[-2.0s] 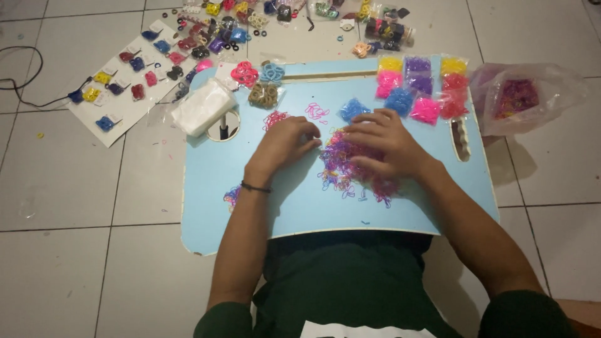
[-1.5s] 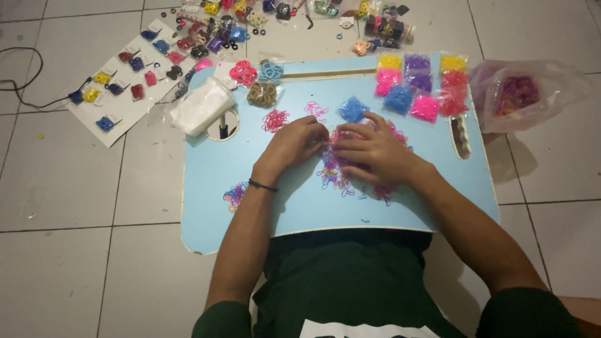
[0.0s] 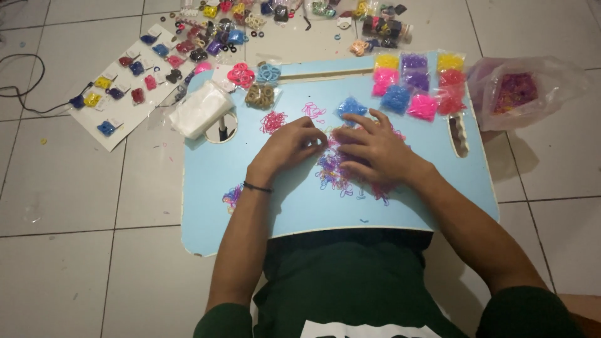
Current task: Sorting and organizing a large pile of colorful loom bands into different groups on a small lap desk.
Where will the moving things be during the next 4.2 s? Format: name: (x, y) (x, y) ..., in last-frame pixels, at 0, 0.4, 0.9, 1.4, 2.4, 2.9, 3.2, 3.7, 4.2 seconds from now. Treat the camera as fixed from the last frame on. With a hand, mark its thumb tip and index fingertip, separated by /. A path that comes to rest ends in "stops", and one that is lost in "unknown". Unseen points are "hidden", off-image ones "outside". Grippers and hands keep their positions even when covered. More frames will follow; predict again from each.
left hand: (319, 151)/(322, 145) (317, 151)/(318, 147) (319, 146)/(320, 141) (322, 145)/(323, 141) (321, 146)/(321, 140) (338, 143)/(338, 141) stops
right hand: (339, 165)/(337, 151) (339, 165)/(338, 149) (339, 166)/(334, 149) (338, 165)/(335, 149) (338, 160)/(336, 145) (343, 144)/(343, 136) (346, 142)/(347, 138) (349, 139)/(350, 137) (350, 138)/(350, 137)

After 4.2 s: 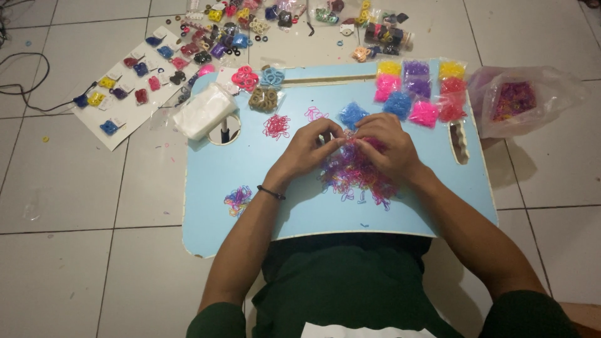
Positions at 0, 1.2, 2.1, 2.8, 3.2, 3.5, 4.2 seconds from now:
left hand: (341, 142)/(342, 139) (329, 126)/(329, 121) (259, 125)/(263, 118) (326, 163)/(326, 147) (322, 165)/(323, 158) (326, 158)/(326, 152) (327, 148)/(325, 143)
right hand: (353, 140)/(354, 139) (353, 137)/(356, 137) (358, 129)/(361, 130) (357, 137)/(355, 134) (352, 144)/(351, 136) (342, 167)/(338, 154) (341, 174)/(338, 165)

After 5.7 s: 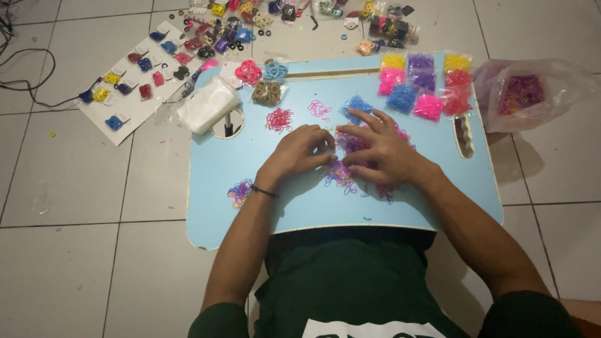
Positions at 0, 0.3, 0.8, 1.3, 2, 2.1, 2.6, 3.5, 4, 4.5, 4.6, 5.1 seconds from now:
left hand: (330, 160)/(330, 150) (333, 165)/(331, 159) (332, 159)/(332, 155) (334, 149)/(334, 144) (349, 141)/(351, 136) (349, 138)/(351, 134) (350, 139)/(359, 137) (328, 125)/(330, 122) (266, 119)/(266, 115) (262, 124)/(263, 119) (262, 126)/(261, 124) (264, 128)/(263, 127)
right hand: (348, 168)/(345, 165) (348, 167)/(347, 164) (348, 161)/(345, 159) (346, 154)/(344, 153) (355, 140)/(351, 136) (356, 140)/(352, 138) (359, 143)/(355, 142) (362, 134)/(357, 137) (365, 134)/(358, 131) stops

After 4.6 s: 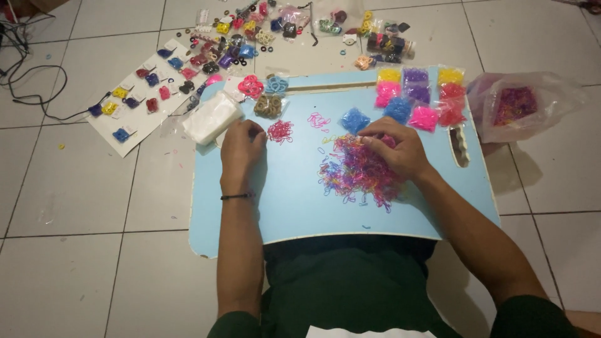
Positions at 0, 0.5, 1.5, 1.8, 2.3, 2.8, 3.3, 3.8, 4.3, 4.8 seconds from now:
left hand: (264, 136)/(264, 134) (267, 138)/(266, 136) (300, 133)/(300, 129) (320, 137)/(321, 133) (330, 136)/(334, 133) (322, 134)/(325, 132) (321, 139)/(320, 136) (325, 140)/(329, 134) (330, 138)/(334, 139) (329, 132)/(330, 133)
right hand: (365, 141)/(360, 136) (367, 141)/(360, 137) (367, 138)/(363, 135) (370, 133)/(367, 130) (372, 131)/(368, 128) (372, 132)/(368, 128) (343, 166)/(337, 148) (342, 169)/(336, 156) (344, 162)/(340, 149) (350, 153)/(347, 143)

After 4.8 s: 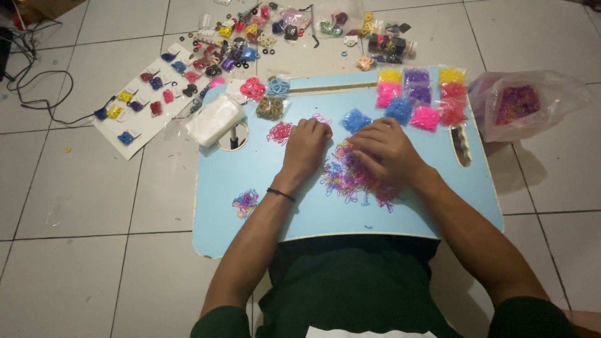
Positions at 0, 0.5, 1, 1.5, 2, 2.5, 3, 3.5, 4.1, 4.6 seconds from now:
large pile of mixed loom bands: (362, 173) (362, 173) (362, 173) (362, 173) (362, 173) (362, 173) (362, 173) (374, 169) (375, 171) (369, 173)
yellow loom band: (330, 134) (322, 118) (342, 99) (341, 105) (341, 105) (341, 105) hidden hidden hidden hidden
left hand: (329, 132)/(330, 133) (321, 117)/(323, 119) (342, 104)/(340, 99) (326, 114)/(327, 111) (319, 120)/(318, 116) (310, 122)/(306, 120) (325, 128)/(346, 109) (346, 182)/(353, 162) (361, 179)/(353, 152) (263, 194)/(254, 175)
right hand: (350, 152)/(346, 142) (356, 141)/(354, 133) (363, 139)/(360, 129) (366, 137)/(360, 127) (365, 137)/(360, 127) (367, 136)/(362, 126) (368, 137)/(362, 125) (369, 134)/(366, 124) stops

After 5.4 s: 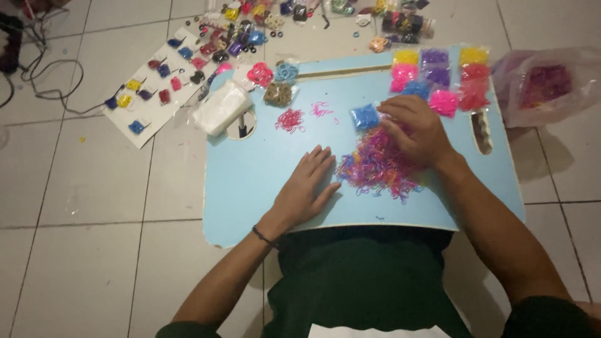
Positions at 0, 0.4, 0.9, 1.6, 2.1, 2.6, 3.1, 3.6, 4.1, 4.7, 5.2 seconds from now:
large pile of mixed loom bands: (379, 163) (384, 164) (390, 159) (360, 161) (360, 161) (363, 157) (361, 163) (360, 163) (354, 168) (344, 167) (343, 165)
packet of blue loom bands: (365, 116) (365, 116) (365, 116) (364, 108) (429, 59) (425, 55) stops
packet of blue loom bands: (416, 90) (416, 90) (416, 90) (416, 90) (416, 90) (416, 90) (405, 84) stops
left hand: (339, 185)/(335, 157) (350, 175)/(346, 144) (377, 155)/(374, 127) (335, 99)/(341, 92) (335, 99)/(338, 91) (365, 126)/(369, 105) (361, 122)/(366, 106) (360, 121)/(365, 105) (361, 124)/(366, 110) (369, 132)/(369, 96) (366, 129)/(375, 107)
right hand: (382, 122)/(378, 111) (388, 117)/(380, 108) (387, 116)/(383, 104) (362, 115)/(371, 91) (441, 59)/(448, 26) (389, 156)/(398, 119) (378, 120)/(375, 99) (380, 124)/(374, 106) (376, 154)/(367, 128) (349, 185)/(357, 119) (357, 159)/(358, 144)

